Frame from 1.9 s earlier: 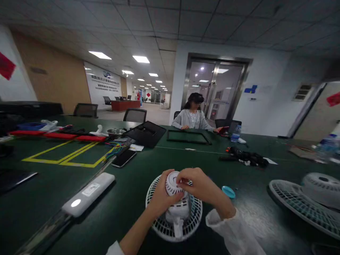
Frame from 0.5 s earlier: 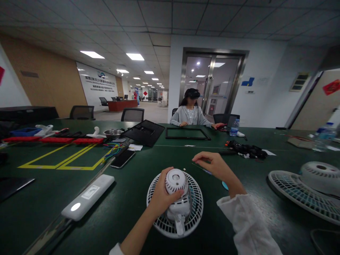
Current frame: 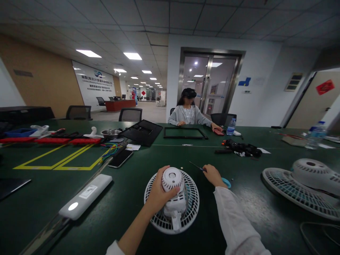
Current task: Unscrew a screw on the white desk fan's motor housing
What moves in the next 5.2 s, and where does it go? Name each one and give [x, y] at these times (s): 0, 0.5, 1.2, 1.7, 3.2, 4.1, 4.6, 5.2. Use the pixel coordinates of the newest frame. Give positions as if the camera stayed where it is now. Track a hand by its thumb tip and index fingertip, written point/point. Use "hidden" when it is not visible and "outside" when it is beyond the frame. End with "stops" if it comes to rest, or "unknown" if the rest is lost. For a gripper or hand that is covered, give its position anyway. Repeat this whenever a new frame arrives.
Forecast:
purple-handled screwdriver: [202, 169] [205, 139] [174, 162] stops
right hand: [200, 169]/[201, 166] [211, 137]/[217, 131] [174, 153]/[172, 147] [173, 154]/[171, 147] [174, 157]/[169, 151] [176, 159]/[166, 151] [172, 159]/[167, 152] [172, 160]/[167, 152]

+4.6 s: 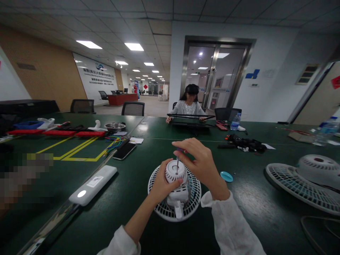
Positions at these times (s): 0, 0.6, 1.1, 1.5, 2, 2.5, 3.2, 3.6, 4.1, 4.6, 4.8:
right hand: [176, 152]/[172, 145] [176, 152]/[171, 144] [177, 152]/[172, 143] [178, 151]/[172, 141] [179, 152]/[174, 143] [177, 153]/[173, 145] [181, 151]/[173, 138] [181, 152]/[173, 141] [180, 152]/[172, 140] [179, 152]/[172, 139] [175, 153]/[171, 143]

